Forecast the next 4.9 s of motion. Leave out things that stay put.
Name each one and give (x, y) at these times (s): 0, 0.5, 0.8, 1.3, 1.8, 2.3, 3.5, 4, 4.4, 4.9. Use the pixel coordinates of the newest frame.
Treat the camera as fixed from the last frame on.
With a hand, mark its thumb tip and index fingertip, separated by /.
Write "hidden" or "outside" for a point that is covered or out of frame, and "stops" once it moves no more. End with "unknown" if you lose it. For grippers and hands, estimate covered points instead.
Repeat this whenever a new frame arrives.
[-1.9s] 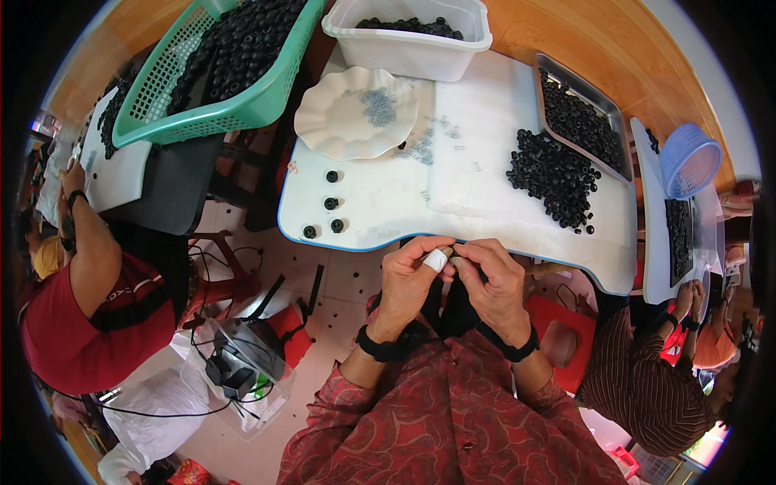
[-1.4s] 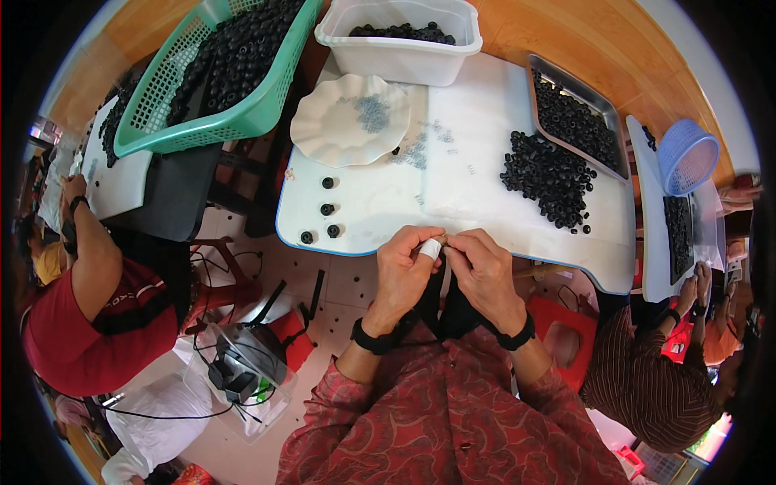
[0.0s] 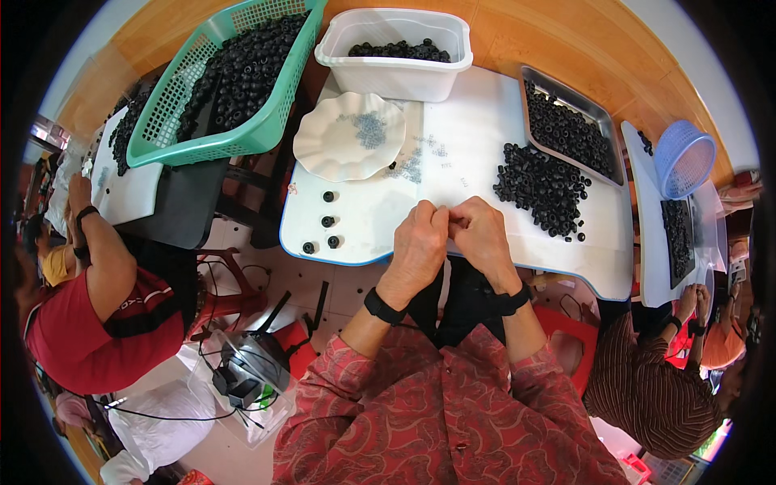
black plastic ring cap: hidden hidden hidden hidden hidden hidden (439, 216) (451, 237) (462, 251) (468, 272)
left hand: (439, 225)/(446, 212) (445, 235)/(448, 216) (447, 234)/(448, 220) (444, 236)/(447, 219) (440, 241)/(443, 220) (437, 232)/(439, 211) (428, 217)/(433, 202) (436, 231)/(448, 219) (454, 259)/(463, 238) (460, 276)/(469, 260)
right hand: (450, 223)/(450, 216) (442, 219)/(427, 199) (440, 218)/(425, 206) (442, 212)/(427, 203) (442, 214)/(427, 211) (442, 213)/(424, 204) (455, 227)/(455, 212) (461, 244)/(462, 233) (471, 259)/(476, 249) (484, 275)/(490, 270)

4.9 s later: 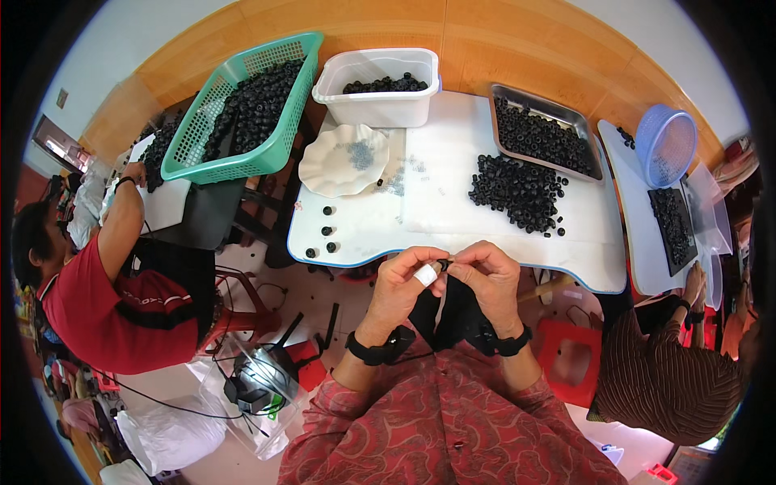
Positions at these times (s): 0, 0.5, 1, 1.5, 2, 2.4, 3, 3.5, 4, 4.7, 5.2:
black plastic ring cap: (443, 263) (446, 275) (419, 159) hidden hidden hidden hidden hidden hidden hidden hidden
black plastic ring cap: hidden hidden hidden hidden hidden hidden hidden hidden (506, 218) (479, 237) (469, 241)
left hand: (436, 267)/(444, 253) (439, 275)/(454, 265) (412, 159)/(420, 157) (426, 141)/(434, 140) (428, 197)/(436, 194) (425, 200)/(427, 195) (487, 245)/(491, 235) (501, 222)/(512, 213) (501, 220)/(510, 208) (474, 241)/(480, 229) (460, 245)/(468, 233)
right hand: (456, 264)/(461, 259) (460, 271)/(464, 265) (460, 267)/(464, 260) (465, 266)/(467, 261) (456, 269)/(459, 264) (460, 263)/(463, 257) (496, 249)/(497, 241) (520, 252)/(520, 249) (515, 252)/(516, 250) (502, 247)/(502, 243) (484, 248)/(484, 242)

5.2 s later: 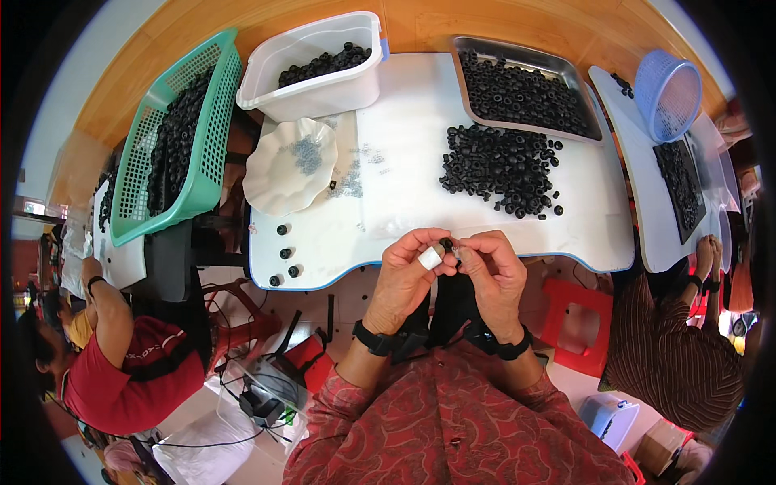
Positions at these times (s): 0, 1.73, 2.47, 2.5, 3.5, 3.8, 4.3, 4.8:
black plastic ring cap: (445, 244) (422, 255) (398, 250) (398, 251) (404, 250) (405, 250) (427, 253) (431, 255)
small black plastic insert: hidden hidden hidden hidden (482, 214) (482, 213) (438, 248) (437, 250)
left hand: (435, 250)/(444, 234) (413, 256)/(424, 241) (390, 255)/(399, 238) (389, 256)/(398, 238) unknown
right hand: (464, 252)/(464, 245) (437, 263)/(435, 258) (440, 245)/(439, 240) (446, 242)/(445, 238) (485, 223)/(491, 216) (485, 222)/(490, 213) (446, 254)/(445, 245) (445, 254)/(441, 244)

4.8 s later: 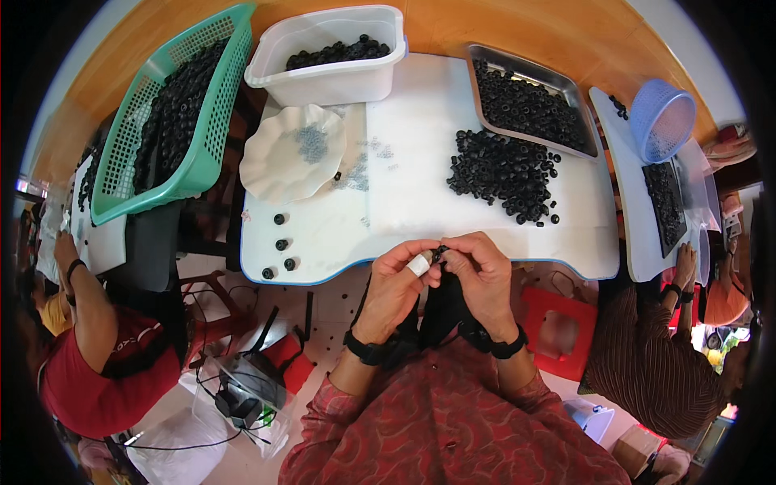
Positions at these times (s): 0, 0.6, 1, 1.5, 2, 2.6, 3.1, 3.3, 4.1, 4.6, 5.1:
black plastic ring cap: (435, 255) (429, 253) (430, 253) (431, 253) (431, 254) (408, 245) hidden hidden hidden hidden hidden
left hand: (424, 256)/(435, 242) (420, 254)/(432, 239) (418, 255)/(429, 240) (421, 255)/(430, 239) (423, 258)/(431, 242) (401, 247)/(407, 233) (382, 219)/(391, 209) (383, 224)/(392, 210) (392, 229)/(386, 213) (398, 235)/(397, 224) (409, 233)/(409, 223)
right hand: (449, 254)/(446, 244) (447, 256)/(446, 246) (444, 256)/(442, 247) (445, 256)/(442, 247) (442, 258)/(444, 247) (420, 250)/(419, 243) (403, 220)/(400, 218) (404, 220)/(401, 217) (374, 221)/(358, 226) (383, 213)/(370, 226) (391, 213)/(376, 228)

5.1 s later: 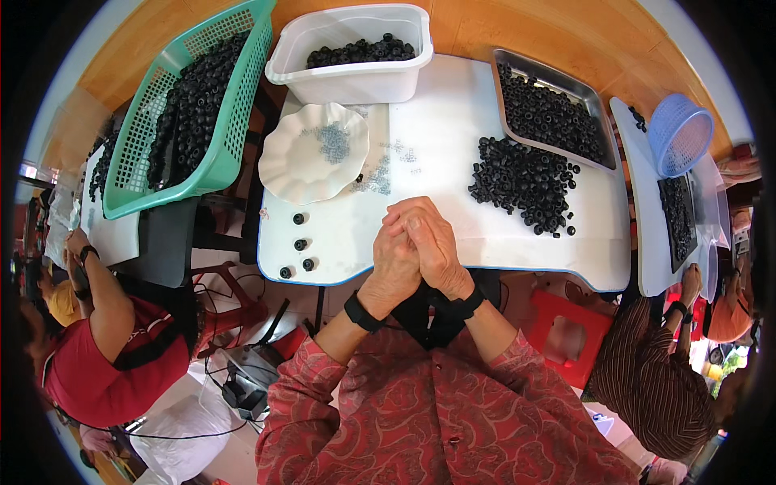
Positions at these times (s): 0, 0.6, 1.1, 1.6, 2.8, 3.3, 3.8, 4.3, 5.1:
left hand: (429, 237)/(430, 227) (424, 237)/(424, 220) (423, 238)/(422, 221) (421, 238)/(418, 224) (427, 244)/(425, 226) (418, 230)/(420, 211) (407, 236)/(421, 216) (404, 231)/(421, 216) (407, 263)/(429, 253)
right hand: (414, 218)/(398, 231) (409, 225)/(396, 234) (416, 222)/(401, 215) (415, 213)/(402, 207) (406, 214)/(397, 218) (444, 232)/(439, 215) (435, 231)/(428, 220) (433, 224)/(430, 222) (435, 257)/(437, 255)

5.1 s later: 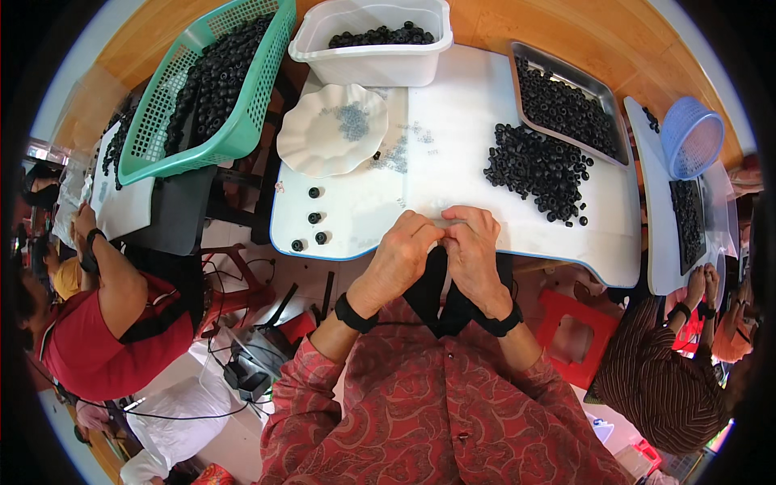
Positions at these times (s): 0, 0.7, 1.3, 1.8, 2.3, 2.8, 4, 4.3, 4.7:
left hand: (419, 243)/(442, 233) (417, 244)/(441, 235) (436, 259)/(448, 242) (437, 259)/(448, 250) (430, 250)/(444, 235) (428, 242)/(446, 229) (413, 256)/(424, 235) stops
right hand: (447, 239)/(449, 236) (450, 240)/(448, 234) (425, 228)/(410, 221) (439, 223)/(423, 226) (451, 219)/(440, 204) (456, 244)/(455, 227) (457, 246)/(456, 235) (460, 247)/(462, 241) (453, 261)/(456, 257)

